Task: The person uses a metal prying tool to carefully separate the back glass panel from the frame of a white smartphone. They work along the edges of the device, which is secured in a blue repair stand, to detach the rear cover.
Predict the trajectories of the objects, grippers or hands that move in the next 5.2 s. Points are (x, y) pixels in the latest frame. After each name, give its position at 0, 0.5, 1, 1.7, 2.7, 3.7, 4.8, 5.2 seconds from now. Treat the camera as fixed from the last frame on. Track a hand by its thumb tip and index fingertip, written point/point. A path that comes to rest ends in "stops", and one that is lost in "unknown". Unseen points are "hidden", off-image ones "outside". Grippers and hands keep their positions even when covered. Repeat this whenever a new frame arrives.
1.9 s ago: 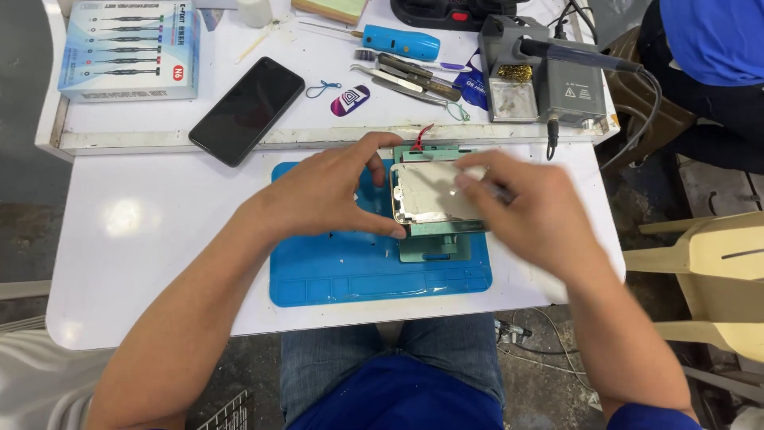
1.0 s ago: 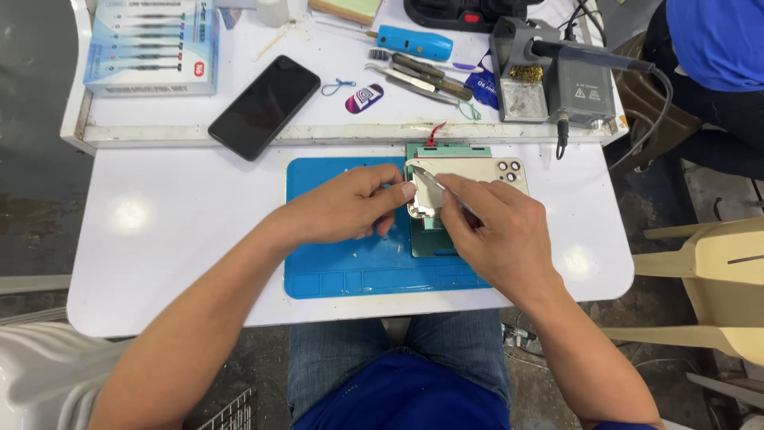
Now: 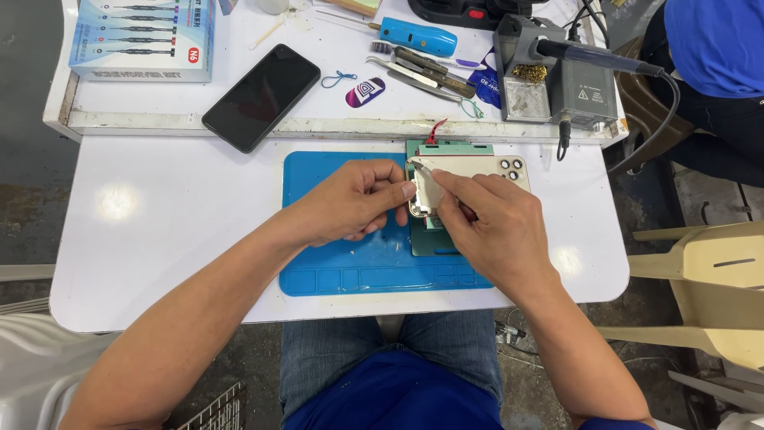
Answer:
metal prying knife: (445, 188) (447, 189) (455, 192) (489, 174) (496, 148) (441, 164) (435, 169) (436, 169)
left hand: (414, 186)/(414, 204) (400, 175)/(413, 151) (395, 164)/(400, 162) (416, 232)/(410, 177) (390, 221)/(399, 155) (412, 221)/(412, 157) stops
right hand: (447, 191)/(437, 183) (446, 189)/(438, 181) (452, 188)/(440, 179) (484, 172)/(485, 152) (520, 161)/(501, 136) (446, 159)/(447, 162) (442, 160)/(444, 168) (445, 162)/(447, 169)

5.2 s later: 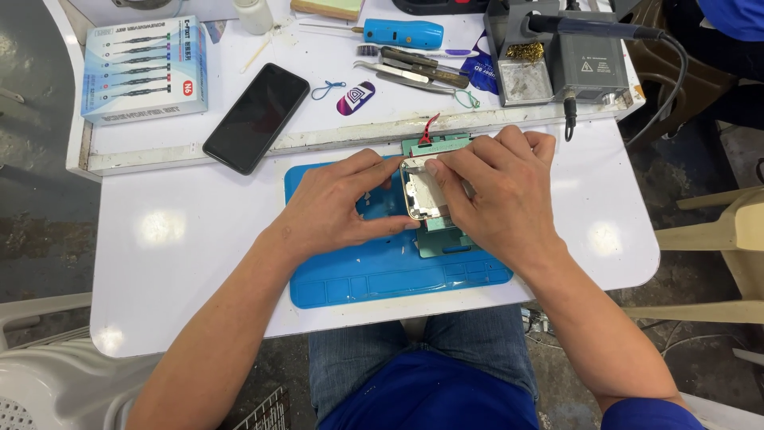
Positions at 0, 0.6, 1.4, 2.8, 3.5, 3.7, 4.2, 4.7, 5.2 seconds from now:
metal prying knife: (430, 168) (428, 170) (428, 169) (496, 127) (450, 214) stops
right hand: (437, 160)/(441, 168) (436, 163)/(440, 171) (437, 160)/(439, 168) (512, 132)/(491, 125) (441, 211)/(436, 206) (441, 216)/(431, 212) (440, 218)/(428, 214) (441, 220)/(430, 217) (440, 219)/(434, 215)

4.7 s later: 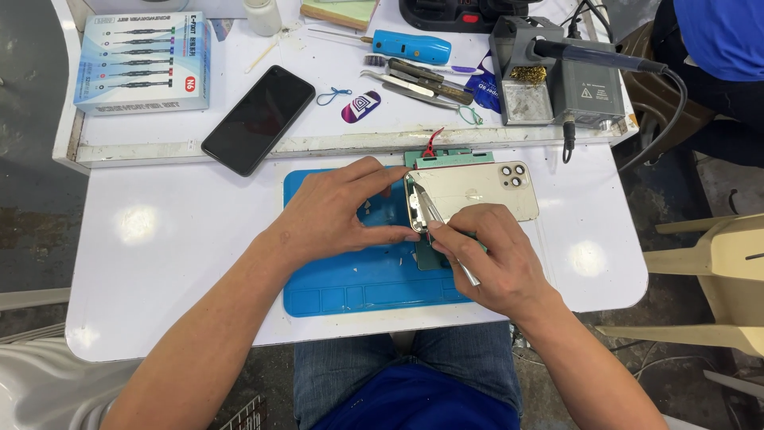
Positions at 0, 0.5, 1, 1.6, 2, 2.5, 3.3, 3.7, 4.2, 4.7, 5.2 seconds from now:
metal prying knife: (444, 233) (449, 232) (451, 228) (447, 226) (457, 226) (454, 222) (486, 178) (470, 185) (461, 189) (456, 189) (451, 187)
left hand: (414, 235)/(408, 172) (415, 235)/(409, 173) (418, 239)/(418, 160) (409, 213)/(415, 181) (397, 202)/(399, 179) (423, 238)/(407, 176) (422, 241)/(406, 178) (415, 213)/(407, 190) (411, 196)/(410, 207) stops
right hand: (440, 233)/(430, 231) (440, 232)/(435, 229) (443, 230)/(434, 226) (439, 230)/(430, 226) (450, 226)/(441, 223) (451, 223)/(438, 215) (501, 184)/(480, 169) (468, 184)/(461, 178) (461, 192)/(451, 184) (463, 194)/(450, 186) (460, 196)/(449, 192)

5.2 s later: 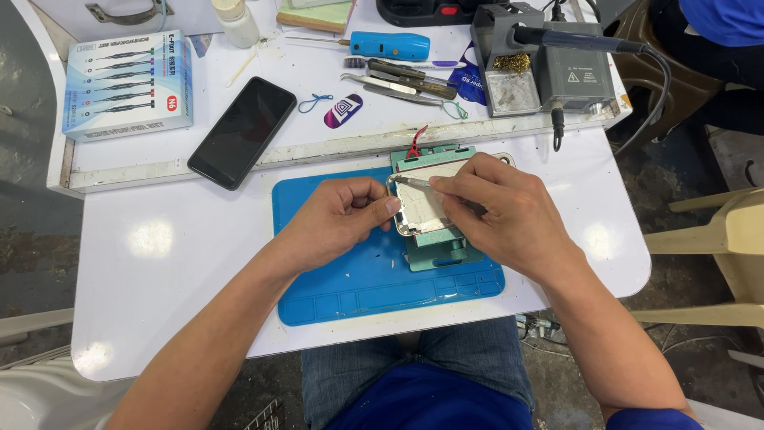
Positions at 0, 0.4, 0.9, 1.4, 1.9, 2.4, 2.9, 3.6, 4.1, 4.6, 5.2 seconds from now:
metal prying knife: (436, 186) (435, 186) (435, 187) (438, 188) (435, 188) (434, 187) (439, 195) (461, 181) (493, 255) (508, 198) (524, 194)
white smartphone: (442, 197) (442, 197) (442, 197) (442, 197) (442, 197) (442, 197) (442, 197) (442, 197) (447, 201) (441, 187) (432, 182)
green phone clamp stand: (438, 235) (438, 235) (438, 235) (438, 235) (438, 235) (438, 235) (438, 235) (438, 235) (445, 240) (460, 216) (443, 209)
left hand: (395, 200)/(397, 214) (394, 200)/(396, 215) (394, 200)/(396, 213) (392, 203)/(399, 170) (374, 194)/(377, 176) (375, 197)/(378, 173) (374, 190)/(379, 172) (366, 177)/(372, 152) (378, 200)/(386, 154) (387, 232)/(394, 219) (380, 221)/(389, 165)
right hand: (445, 195)/(433, 192) (445, 194)/(432, 193) (441, 192)/(432, 185) (441, 194)/(431, 185) (440, 194)/(430, 184) (435, 194)/(430, 184) (436, 198)/(430, 188) (459, 188)/(453, 168) (484, 242)/(489, 234) (499, 204)/(494, 193) (524, 198)/(513, 183)

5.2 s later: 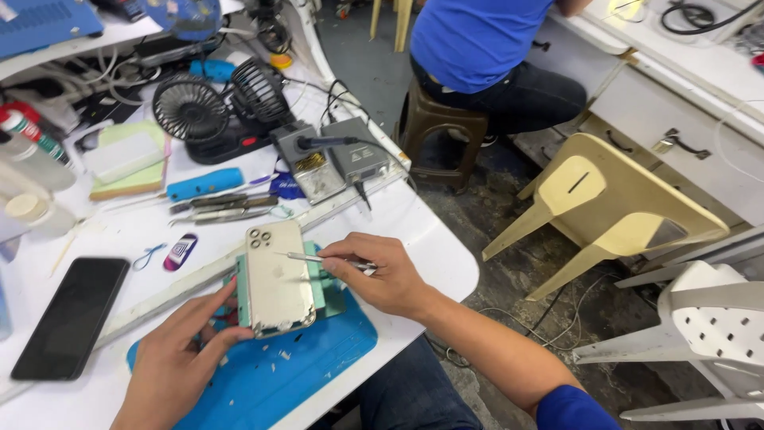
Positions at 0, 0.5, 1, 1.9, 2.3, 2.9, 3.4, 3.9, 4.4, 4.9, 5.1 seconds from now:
metal prying knife: (328, 260) (303, 303) (294, 309) stops
white smartphone: (279, 276) (271, 277) (270, 278) stops
green phone clamp stand: (298, 294) (274, 287) (272, 288) (261, 291) stops
left hand: (245, 332)/(236, 279) (258, 341)/(229, 278) stops
right hand: (327, 264)/(318, 256) (306, 306)/(298, 303) (299, 311)/(289, 310) (299, 315)/(288, 316) (302, 314)/(292, 315) stops

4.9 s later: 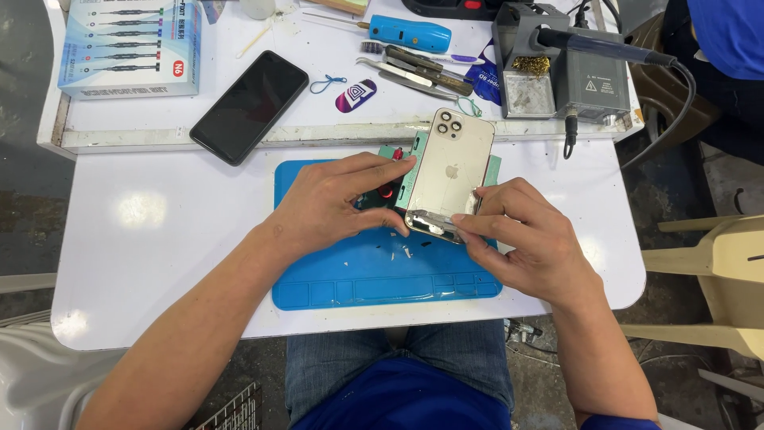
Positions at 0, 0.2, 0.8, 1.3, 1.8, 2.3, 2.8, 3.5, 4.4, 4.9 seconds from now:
metal prying knife: (454, 222) (453, 219) (463, 229) (456, 261) (465, 256) (457, 262) (449, 249) (464, 243) (478, 253) (511, 185)
green phone clamp stand: (434, 184) (435, 185) (427, 189) (425, 205) (434, 204) stops
left hand: (407, 229)/(414, 162) (407, 229)/(412, 162) (405, 245)/(414, 162) (380, 189)/(413, 164) (399, 214)/(410, 166) (395, 208)/(415, 188) (407, 199)/(420, 160) (404, 192)/(417, 182) (397, 175)/(414, 150) (408, 183)/(418, 130)
right hand: (462, 227)/(457, 226) (465, 227)/(457, 224) (459, 229)/(453, 222) (447, 258)/(440, 248) (461, 253)/(453, 238) (460, 261)/(454, 254) (456, 258)/(448, 250) (472, 248)/(464, 238) (475, 255)/(470, 241) (533, 195)/(505, 214)

